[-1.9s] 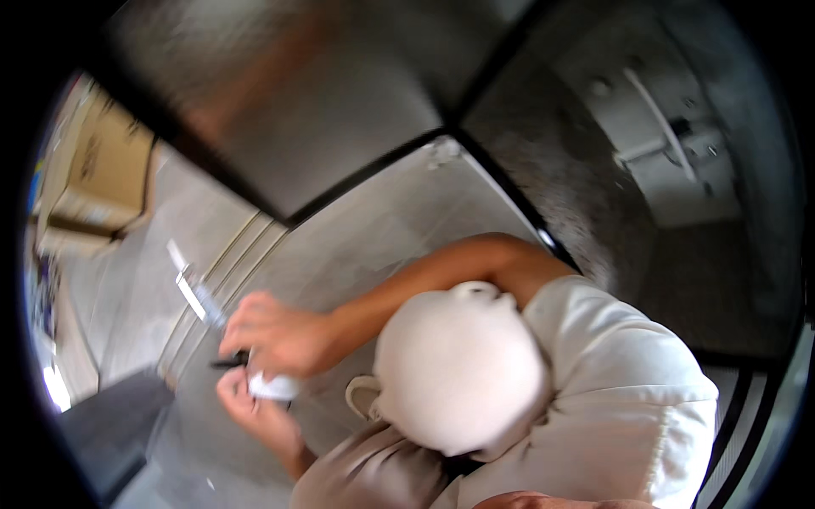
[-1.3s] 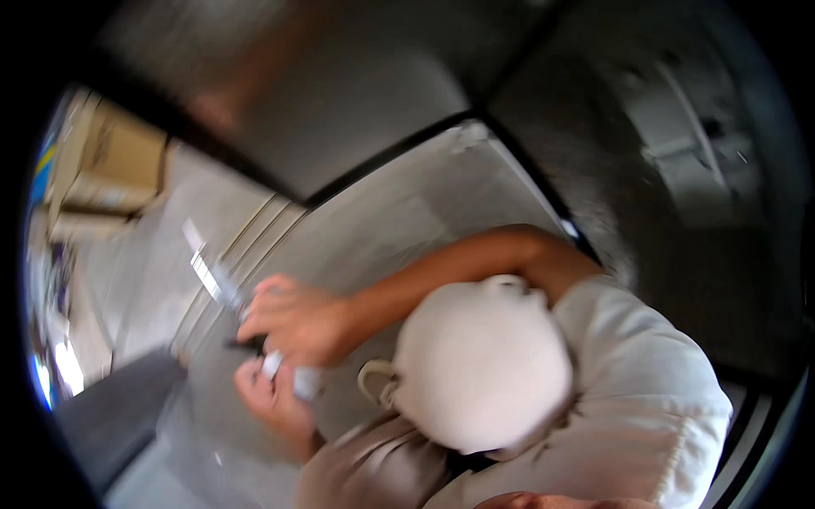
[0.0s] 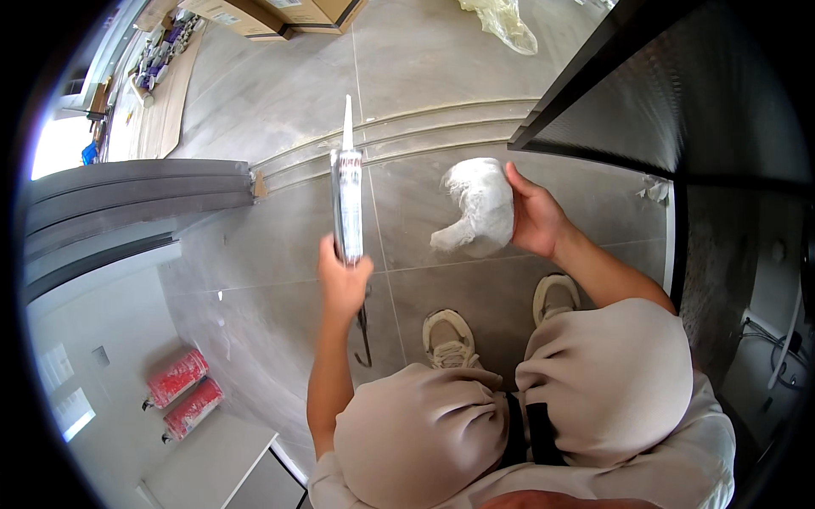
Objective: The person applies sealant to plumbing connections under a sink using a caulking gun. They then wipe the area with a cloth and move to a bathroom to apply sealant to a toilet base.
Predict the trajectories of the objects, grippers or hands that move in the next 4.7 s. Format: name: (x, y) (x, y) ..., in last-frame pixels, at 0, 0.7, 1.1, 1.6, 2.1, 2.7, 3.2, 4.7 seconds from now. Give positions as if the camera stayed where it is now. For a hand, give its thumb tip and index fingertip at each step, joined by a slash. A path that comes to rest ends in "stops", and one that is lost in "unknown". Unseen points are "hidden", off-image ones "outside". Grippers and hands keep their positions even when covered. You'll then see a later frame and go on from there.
caulking gun with sealant tube: (349, 223) (354, 304) (361, 283) (348, 266) (311, 275) (374, 320) (410, 321) (422, 325)
white cloth rag: (478, 206) (483, 194) (469, 215) (430, 249) (413, 252) (451, 215) (450, 208) (464, 206)
left hand: (365, 259)/(346, 242) (379, 345)/(351, 318) (385, 347)/(363, 302) (392, 311)/(381, 269) (354, 309)/(338, 268) (387, 354)/(370, 331) (407, 358)/(397, 337) (423, 367)/(422, 330)
right hand: (505, 169)/(472, 178) (501, 176)/(468, 176) (477, 230)/(426, 209) (439, 254)/(424, 244) (450, 251)/(438, 246) (483, 193)/(449, 198) (496, 194)/(451, 182) (477, 222)/(469, 191)

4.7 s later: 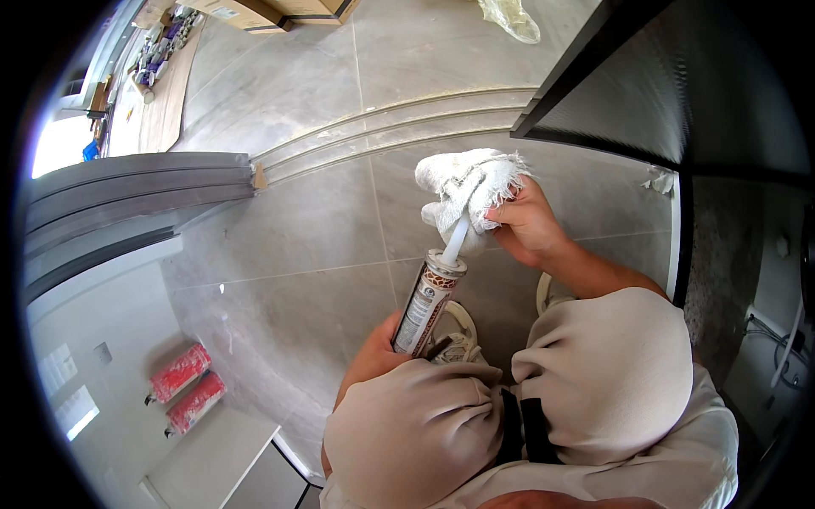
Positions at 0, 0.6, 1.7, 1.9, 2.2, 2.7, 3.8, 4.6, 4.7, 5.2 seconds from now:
caulking gun with sealant tube: (424, 312) (391, 318) hidden hidden hidden hidden (53, 181) hidden hidden hidden
white cloth rag: (469, 191) (409, 174) hidden hidden hidden hidden hidden hidden hidden hidden
left hand: (425, 356)/(425, 318) (384, 367)/(381, 337) unknown
right hand: (482, 208)/(474, 176) (422, 189)/(411, 159) unknown

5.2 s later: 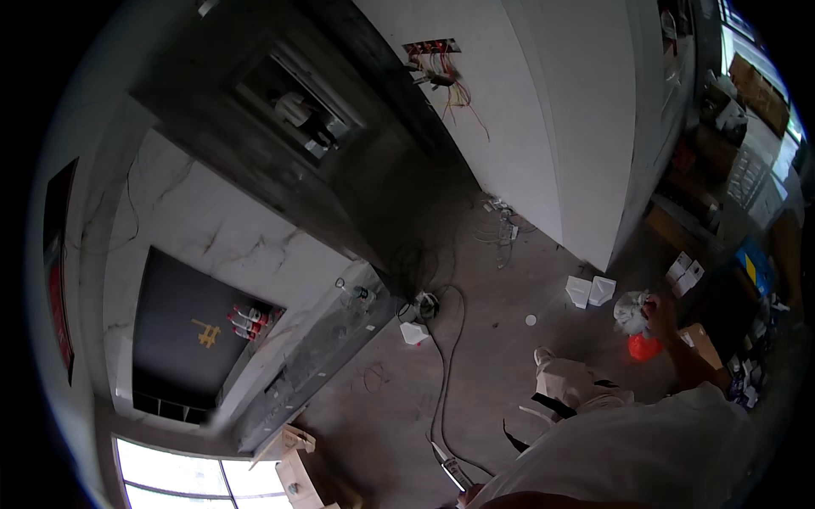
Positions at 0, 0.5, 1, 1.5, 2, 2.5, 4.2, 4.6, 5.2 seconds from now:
caulking gun with sealant tube: (456, 476) (404, 350) (382, 278) (360, 209) (366, 147) (408, 88) (435, 71) (447, 71) (464, 69)
white cloth rag: (633, 313) (514, 212) (420, 144) (406, 127) (406, 97) (430, 81) (456, 67) (465, 75) (477, 91)
left hand: (481, 476)/(477, 477) (421, 358)/(419, 361) (391, 287)/(390, 289) (365, 214)/(363, 216) (366, 152)/(365, 152) (402, 92)/(405, 92) (425, 73)/(431, 73) (436, 71)/(444, 72) (453, 69)/(459, 70)
right hand: (645, 306)/(646, 305) (531, 218)/(534, 220) (448, 158)/(447, 158) (427, 138)/(429, 140) (423, 112)/(424, 113) (440, 95)/(441, 95) (460, 81)/(463, 82) (466, 89)/(469, 89) (473, 99)/(476, 99)

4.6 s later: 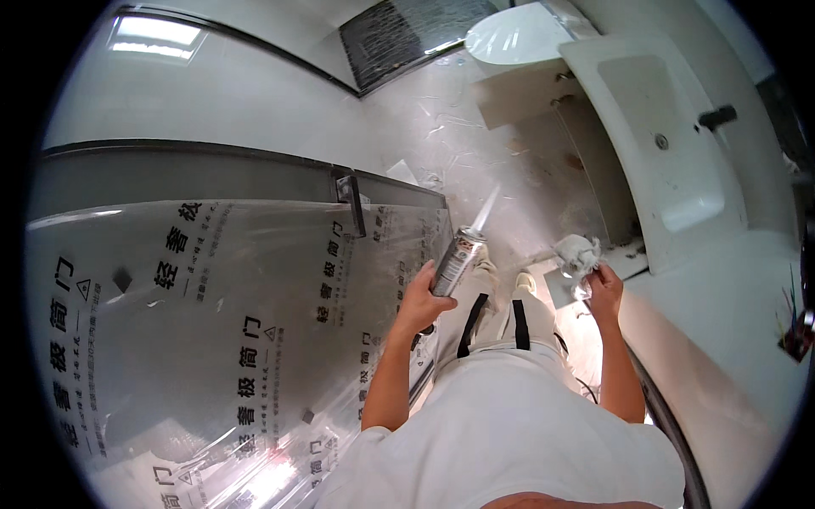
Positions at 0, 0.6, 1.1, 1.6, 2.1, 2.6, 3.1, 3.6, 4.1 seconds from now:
caulking gun with sealant tube: (453, 267) (482, 222) (470, 178) (546, 180) (582, 185) (602, 182) (614, 186) (625, 186) (629, 196)
white cloth rag: (577, 258) (582, 247) (583, 232) (585, 252) (560, 262) (557, 298) (574, 279) hidden hidden
left hand: (452, 302)/(438, 272) (473, 252)/(471, 233) (461, 199)/(458, 188) (540, 185)/(544, 180) (573, 191)/(582, 187) (589, 191)/(598, 183) (621, 193)/(618, 185) (629, 186)/(626, 185) (587, 217)/(606, 205)
right hand: (590, 275)/(588, 265) (595, 268)/(594, 262) (593, 251)/(591, 248) (583, 268)/(588, 267) (557, 271)/(560, 269) (553, 308)/(558, 310) (580, 235)/(584, 232) (610, 191)/(618, 186) (620, 207)/(626, 195)

